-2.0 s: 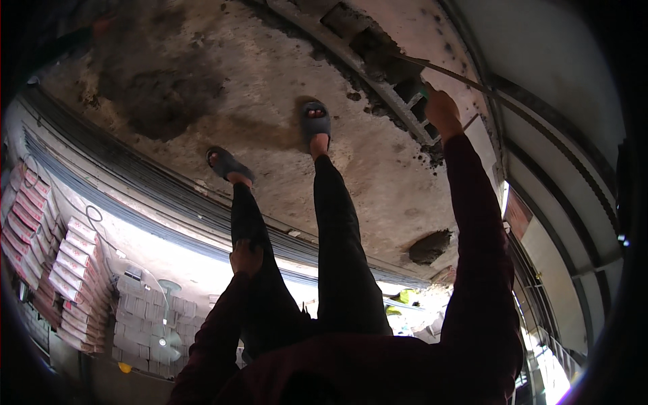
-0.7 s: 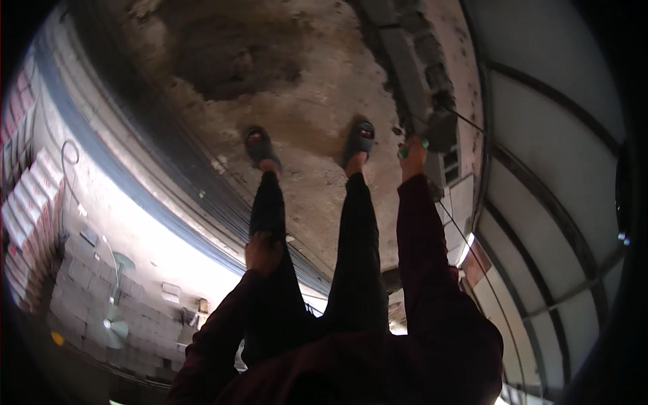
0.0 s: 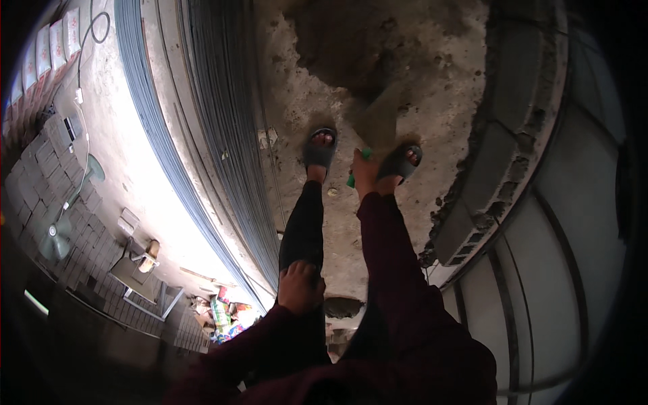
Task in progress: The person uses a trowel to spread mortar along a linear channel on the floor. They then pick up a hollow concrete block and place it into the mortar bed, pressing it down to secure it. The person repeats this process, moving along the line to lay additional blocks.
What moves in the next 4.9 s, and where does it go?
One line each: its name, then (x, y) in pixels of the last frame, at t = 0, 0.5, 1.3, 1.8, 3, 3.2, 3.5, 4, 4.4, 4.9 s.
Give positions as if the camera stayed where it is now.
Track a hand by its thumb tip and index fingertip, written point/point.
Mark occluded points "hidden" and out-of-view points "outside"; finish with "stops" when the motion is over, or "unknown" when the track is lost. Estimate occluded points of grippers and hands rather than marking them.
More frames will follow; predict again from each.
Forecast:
green-handled metal trowel: (371, 140) (344, 68) (495, 219) (488, 219) (447, 224) (469, 184) (494, 185) (479, 205) (496, 193) (508, 187)
left hand: (318, 279)/(312, 267) (317, 281)/(312, 269) (343, 248)/(335, 234) (364, 246)/(361, 231) (363, 261)/(363, 248) (362, 259)/(361, 246) (358, 264)/(358, 249) (358, 265)/(355, 252) (363, 265)/(361, 252) (366, 265)/(366, 251)
right hand: (353, 149)/(355, 152) (329, 71)/(330, 79) (488, 237)/(489, 233) (479, 226)/(480, 227) (442, 232)/(429, 235) (464, 197)/(448, 201) (487, 194)/(476, 196) (478, 187)/(476, 189) (486, 185)/(483, 186) (498, 177)/(494, 179)

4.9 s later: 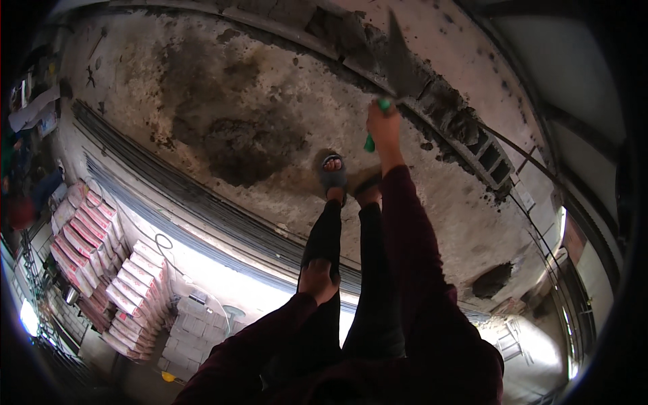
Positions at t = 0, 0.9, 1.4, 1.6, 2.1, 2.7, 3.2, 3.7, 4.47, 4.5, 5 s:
green-handled metal trowel: (398, 89) (349, 50) (331, 69) (348, 56) (349, 78) (387, 103) (400, 115) (398, 138) (445, 146) (447, 149) (464, 208)
left hand: (335, 274)/(328, 265) (338, 276)/(331, 267) (340, 275)/(333, 270) (341, 275)/(335, 271) (343, 273)/(337, 269) (342, 271)/(335, 264) (342, 275)/(333, 266) (343, 277)/(333, 271) (353, 277)/(342, 268) stops
right hand: (371, 104)/(372, 109) (343, 71)/(352, 72) (326, 79)/(328, 97) (347, 63)/(357, 85) (353, 84)/(343, 102) (397, 112)/(394, 130) (402, 127)/(396, 135) (407, 153)/(402, 161) (444, 156)/(439, 163) (446, 159)/(441, 165) (462, 219)/(458, 224)

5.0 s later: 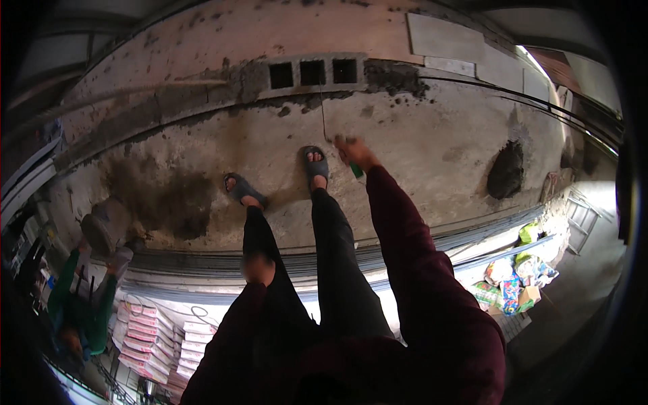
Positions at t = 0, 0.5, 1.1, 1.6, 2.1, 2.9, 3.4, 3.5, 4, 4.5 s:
left hand: (269, 261)/(260, 259) (309, 272)/(298, 260) (344, 321)/(340, 317) (378, 298)/(372, 294) (383, 305)/(376, 303) (377, 310)/(369, 307) (386, 310)/(371, 307) (385, 310)/(370, 307) (384, 302)/(377, 301) (393, 302)/(382, 295)
right hand: (332, 146)/(338, 153) (401, 187)/(394, 182) (435, 194)/(428, 188) (442, 205)/(435, 199) (467, 183)/(462, 178) (468, 185)/(466, 181) (475, 180)/(474, 175) (476, 177)/(475, 173) (483, 178)/(483, 175) (485, 178)/(485, 175)

